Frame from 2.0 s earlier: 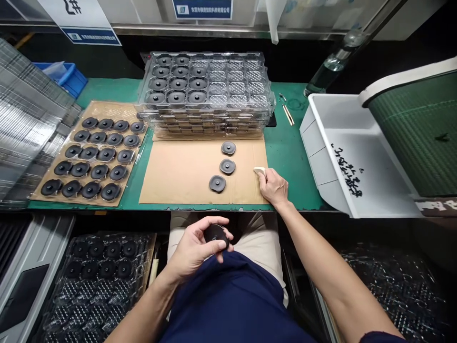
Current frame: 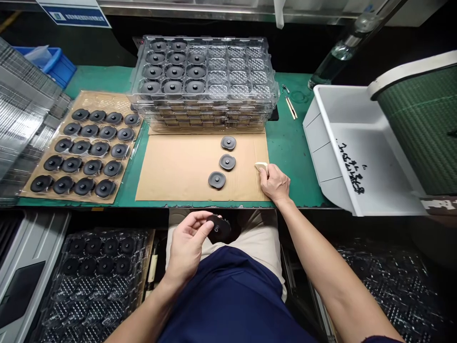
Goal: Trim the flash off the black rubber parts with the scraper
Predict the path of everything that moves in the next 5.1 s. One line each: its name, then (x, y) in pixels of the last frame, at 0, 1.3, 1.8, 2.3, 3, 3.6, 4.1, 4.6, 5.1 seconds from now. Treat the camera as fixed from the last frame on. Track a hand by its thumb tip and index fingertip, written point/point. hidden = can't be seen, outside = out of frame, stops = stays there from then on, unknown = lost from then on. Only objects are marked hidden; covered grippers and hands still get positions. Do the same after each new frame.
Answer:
round black rubber part: (218, 228) (221, 244) (147, 251) (117, 293) (110, 291) stops
round black rubber part: (217, 180) (217, 180) (217, 180) (217, 180) (217, 180) (208, 184) (206, 182) (198, 182) (206, 182)
left hand: (214, 221)/(213, 216) (222, 236)/(225, 235) (148, 245)/(147, 245) (110, 291)/(105, 292) (198, 192)/(196, 180) (216, 182)/(210, 174) (208, 179)/(209, 178) (201, 178)/(199, 180) (211, 180)/(208, 174)

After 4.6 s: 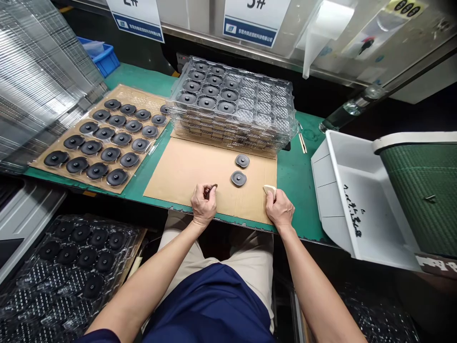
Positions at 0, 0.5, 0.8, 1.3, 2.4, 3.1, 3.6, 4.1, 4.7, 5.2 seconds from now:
round black rubber part: (208, 191) (216, 192) (218, 193) (213, 192) (219, 189) stops
left hand: (214, 187)/(211, 189) (222, 192)/(221, 185) (223, 191)/(225, 183) (220, 189)/(216, 178) (226, 194)/(224, 178) stops

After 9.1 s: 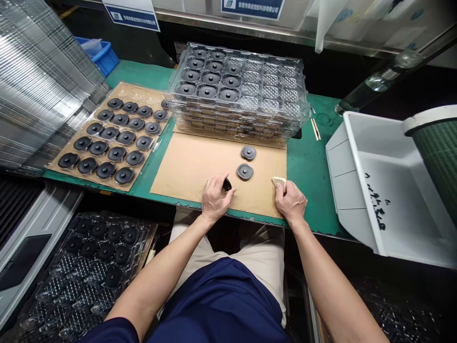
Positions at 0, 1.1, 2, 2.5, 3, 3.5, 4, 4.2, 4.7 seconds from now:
round black rubber part: hidden (226, 184) (226, 185) (226, 185) (226, 184) (226, 184) (216, 183) (220, 205) (207, 228)
right hand: (279, 185)/(283, 192) (279, 185)/(283, 192) (279, 185)/(283, 192) (279, 185)/(282, 192) (279, 185)/(282, 192) (279, 185)/(282, 192) (279, 184)/(282, 190) (280, 183)/(282, 189) (281, 183)/(283, 182)

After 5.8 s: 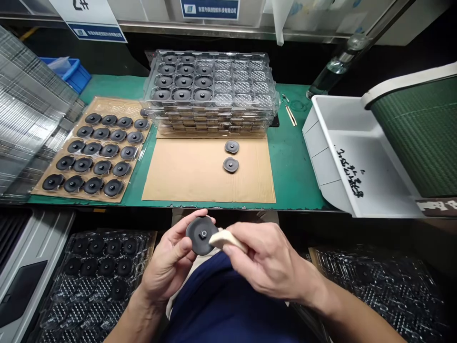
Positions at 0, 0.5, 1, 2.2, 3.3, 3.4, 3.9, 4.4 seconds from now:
cream scraper: (225, 238) (228, 231) (224, 226) (225, 228) (211, 229) (207, 232) (193, 231) (207, 223)
round black rubber part: (202, 234) (204, 236) (207, 237) (212, 235) (206, 238) (207, 243) (191, 219) (188, 224)
left hand: (193, 237)/(203, 211) (191, 223)/(203, 214) (196, 222)/(210, 217) (199, 221)/(216, 214) (196, 220)/(216, 222) (199, 221)/(217, 232) (189, 235)/(178, 201) (178, 234)/(181, 203)
right hand: (229, 242)/(243, 254) (233, 239)/(249, 250) (231, 235)/(238, 244) (233, 238)/(239, 246) (222, 232)/(224, 235) (220, 232)/(220, 233) (200, 244)/(211, 256) (213, 233)/(227, 245)

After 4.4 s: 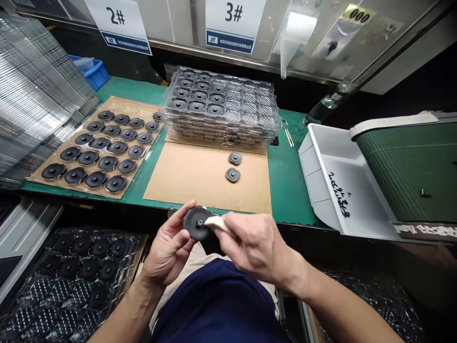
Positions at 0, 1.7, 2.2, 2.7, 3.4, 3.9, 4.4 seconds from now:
cream scraper: (217, 223) (222, 232) (204, 242) (212, 226) (265, 185) stops
round black rubber part: (199, 223) (209, 239) (211, 249) (204, 217) (211, 240) (228, 245) (207, 215)
left hand: (190, 230)/(192, 203) (202, 225)/(213, 222) (203, 226)/(216, 226) (207, 233)/(195, 202) (220, 224)/(223, 223) (239, 226)/(237, 227) (204, 227)/(201, 223)
right hand: (223, 232)/(234, 245) (228, 237)/(234, 243) (217, 240)/(217, 237) (217, 232)/(227, 242) (266, 187)/(268, 191) stops

